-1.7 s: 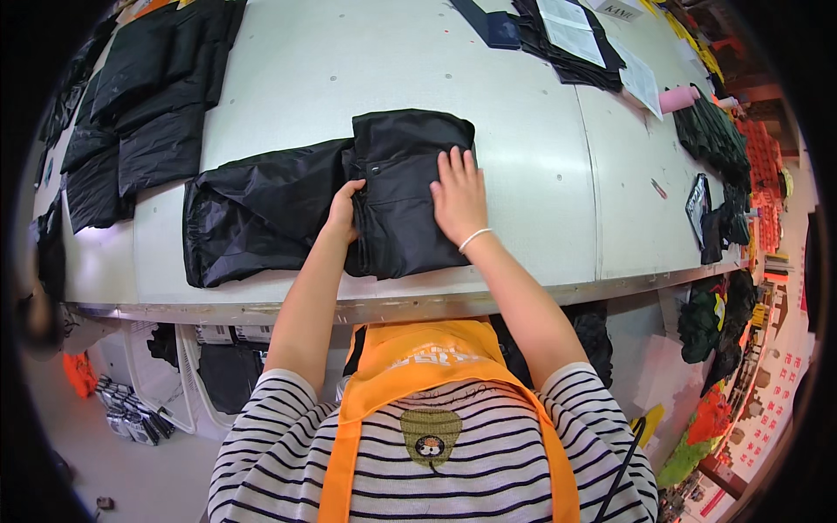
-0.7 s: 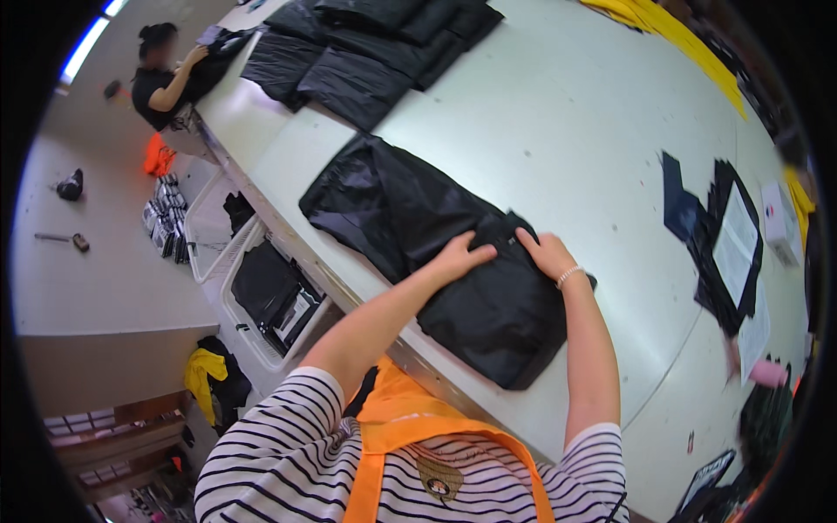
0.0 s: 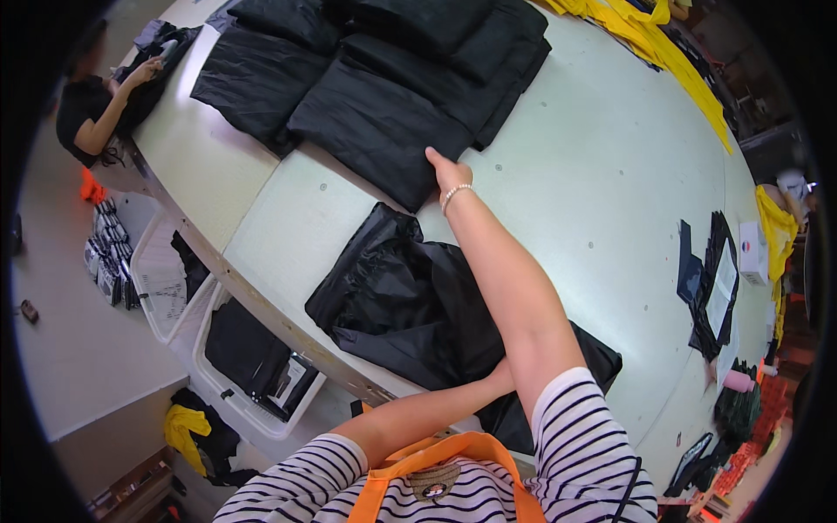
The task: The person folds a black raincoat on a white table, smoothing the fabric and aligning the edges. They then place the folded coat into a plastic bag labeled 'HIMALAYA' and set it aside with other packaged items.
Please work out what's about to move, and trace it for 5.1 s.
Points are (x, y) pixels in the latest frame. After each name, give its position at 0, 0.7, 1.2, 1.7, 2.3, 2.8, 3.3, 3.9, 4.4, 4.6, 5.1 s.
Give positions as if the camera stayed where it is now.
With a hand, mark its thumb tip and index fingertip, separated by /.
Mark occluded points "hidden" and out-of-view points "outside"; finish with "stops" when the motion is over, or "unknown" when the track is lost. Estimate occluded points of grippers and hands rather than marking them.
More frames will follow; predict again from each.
black raincoat jacket: (438, 311) (454, 306) (435, 309) (435, 309) (435, 309) (435, 309) (435, 309) (444, 314) (538, 364) (530, 357) (528, 367)
folded black rain pants: (379, 133) (538, 377) (534, 385) (547, 369) (547, 369) (547, 369) (547, 369) (543, 389) hidden hidden hidden
stack of black packaging bags: (245, 346) (245, 346) (245, 346) (245, 362) (250, 354) (205, 361) (229, 223) (233, 232) stops
left hand: (544, 358)/(545, 343) (526, 333)/(534, 338) (423, 309)/(407, 281) (254, 388)/(261, 391) (254, 381)/(263, 381) (231, 404)/(229, 398) (222, 255)/(226, 251) (326, 310)/(345, 301) (529, 445)/(539, 443) (515, 429)/(524, 425) (514, 428)/(506, 420)
right hand: (432, 151)/(434, 161) (587, 399)/(583, 383) (578, 395)/(609, 375) (287, 374)/(288, 366) (275, 347)/(282, 329) (242, 367)/(245, 358) (264, 243)/(286, 201) (525, 385)/(551, 353) (569, 361)/(550, 346) (600, 345)/(577, 331) (568, 410)/(581, 396)

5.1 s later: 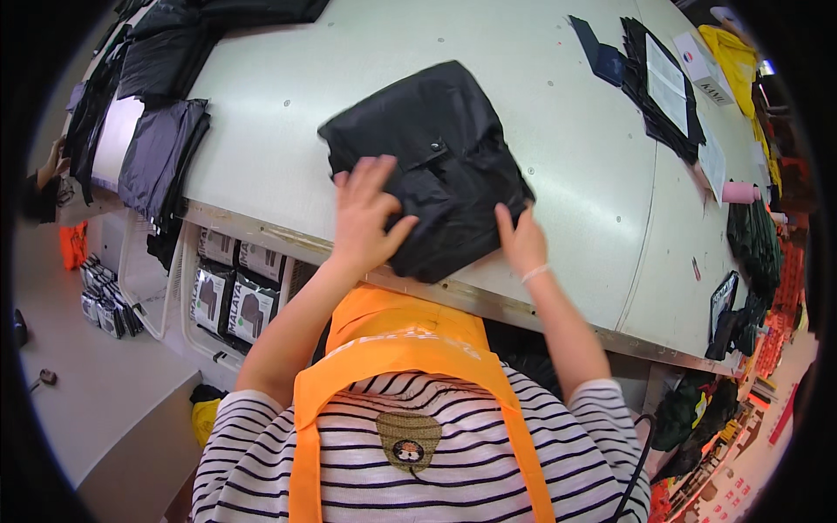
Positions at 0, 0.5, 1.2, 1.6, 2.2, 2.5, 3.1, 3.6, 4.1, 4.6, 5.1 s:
black raincoat jacket: (429, 170) (415, 182) (450, 199) (432, 172) (386, 136) (393, 141) (506, 170) (512, 286) (346, 223) (371, 224) (364, 231)
HIMALAYA plastic bag: hidden hidden hidden hidden hidden (150, 154) (285, 123) (358, 137) (336, 112) (371, 121) (377, 126)
left hand: (413, 223)/(395, 210) (373, 192)/(338, 169) (407, 262)/(383, 245) (397, 229)/(377, 215) (394, 249)/(390, 210) (200, 158)/(187, 142) (335, 187)/(337, 158) (356, 170)/(356, 164) (315, 150)/(323, 149) (292, 184)/(294, 157) (346, 185)/(338, 176)
right hand: (497, 206)/(518, 197) (487, 152)/(500, 159) (487, 206)/(507, 203) (435, 215)/(430, 172) (364, 200)/(374, 140) (368, 197)/(368, 142) (445, 204)/(472, 193) (459, 329)/(487, 308) (352, 279)/(355, 232) (359, 254)/(378, 233) (375, 317)/(384, 275)

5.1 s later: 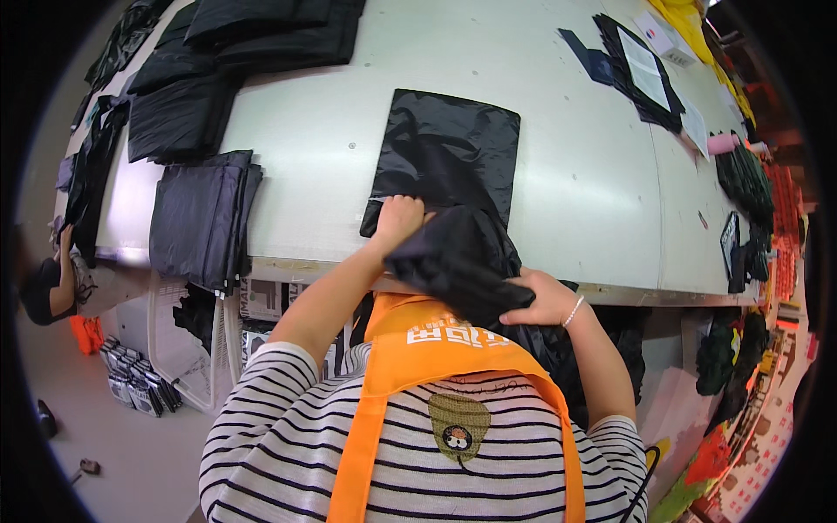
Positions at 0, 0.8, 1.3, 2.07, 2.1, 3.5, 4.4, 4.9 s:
black raincoat jacket: (460, 255) (490, 283) (490, 283) (487, 279) (487, 280) (500, 252) (496, 255) (477, 235)
HIMALAYA plastic bag: (445, 160) (455, 168) (462, 162) (469, 161) (469, 161) (429, 176) (513, 164) (479, 145)
left hand: (428, 217)/(415, 210) (464, 218)/(436, 214) (461, 208)/(450, 188) (453, 178)/(459, 171) (454, 177)/(460, 170) (461, 292)/(453, 281) (429, 252)/(413, 200) (442, 253)/(434, 215)
right hand: (506, 322)/(498, 287) (520, 348)/(513, 312) (517, 348)/(510, 313) (515, 348)/(510, 312) (515, 348)/(510, 312) (483, 245)/(488, 238) (521, 207)/(533, 184) (479, 171)/(494, 145)

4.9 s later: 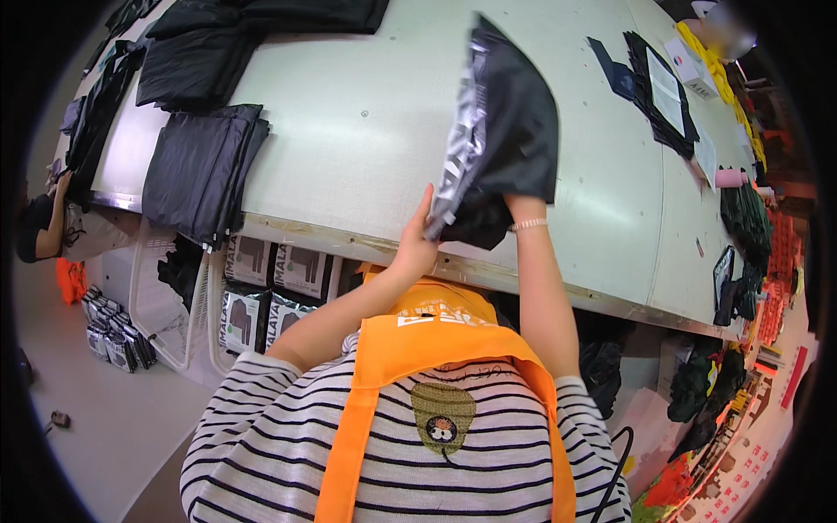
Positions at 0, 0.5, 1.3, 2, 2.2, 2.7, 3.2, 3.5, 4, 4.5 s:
black raincoat jacket: (481, 220) (458, 134) (513, 167) (537, 178) (537, 181) hidden hidden hidden hidden hidden
HIMALAYA plastic bag: (497, 131) (458, 134) (498, 142) (513, 151) (507, 147) (496, 152) (489, 159) (500, 155) (524, 186) (519, 194)
left hand: (443, 233)/(440, 193) (449, 198)/(456, 184) (508, 155)/(555, 146) (508, 187)/(555, 154) (505, 185)/(558, 168) (498, 231)/(513, 223) (488, 231)/(519, 221) (515, 209)/(538, 198) (540, 219)/(561, 210) (564, 212)/(582, 192)
right hand: (494, 156)/(512, 134) (442, 264)/(442, 232) (492, 209)/(478, 211) (532, 214)/(537, 205) (514, 211)/(514, 201) (537, 251)/(539, 246) (533, 253)/(532, 243) (478, 254)/(480, 241) (527, 263)/(524, 262) (564, 244)/(582, 235)

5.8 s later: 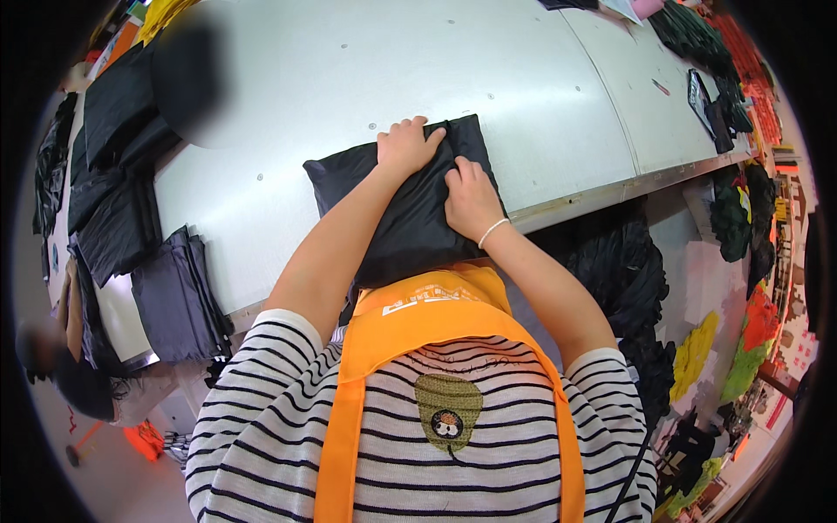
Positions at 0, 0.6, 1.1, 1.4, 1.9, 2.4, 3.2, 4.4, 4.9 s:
stack of black packaging bags: (179, 298) (179, 298) (179, 298) (179, 298) (179, 298) (179, 298) (179, 298) (170, 273) (176, 276)
HIMALAYA plastic bag: (408, 203) (412, 203) (412, 198) (426, 174) (415, 224) (343, 404) (236, 333) stops
left hand: (440, 130)/(421, 129) (438, 129)/(427, 129) (441, 125)/(426, 131) (494, 141)/(478, 138) (375, 293)/(359, 291) (366, 443)/(366, 448) (215, 254)/(199, 252) (180, 265)/(172, 246) (165, 260)/(155, 241)
right hand: (455, 182)/(456, 170) (452, 122)/(449, 122) (492, 257)/(495, 256) (522, 221)/(502, 217) (472, 181)/(475, 165) (351, 371)/(328, 331) (215, 223)/(217, 221) (198, 213)/(198, 200) (195, 213)/(194, 200)

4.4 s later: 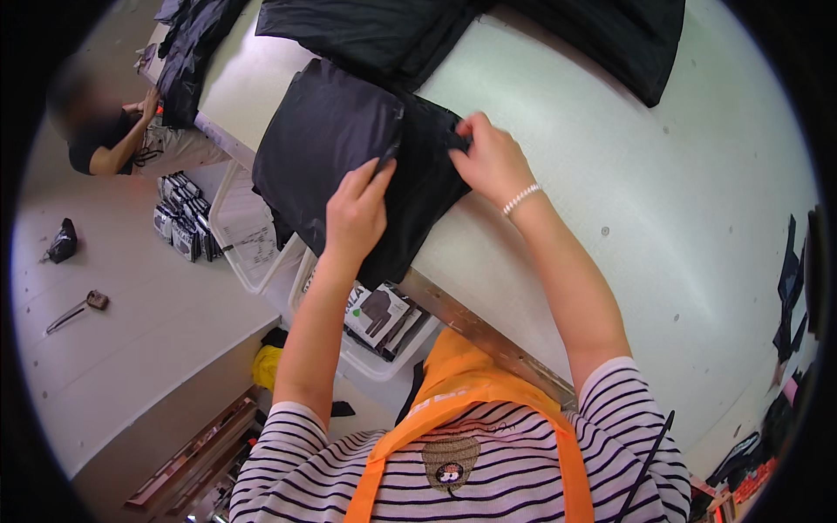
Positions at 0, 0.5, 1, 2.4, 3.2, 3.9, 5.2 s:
left hand: (378, 187)/(391, 162) (362, 152)/(372, 124) (377, 163)/(391, 121) (351, 182)/(369, 137) (416, 167)/(418, 135) (692, 340)/(705, 319) (689, 342)/(704, 322)
right hand: (450, 155)/(462, 139) (438, 131)/(449, 115) (456, 128)/(467, 117) (432, 214)/(452, 209) (583, 363)/(582, 359) (787, 312)/(787, 303) (787, 323)/(780, 324)

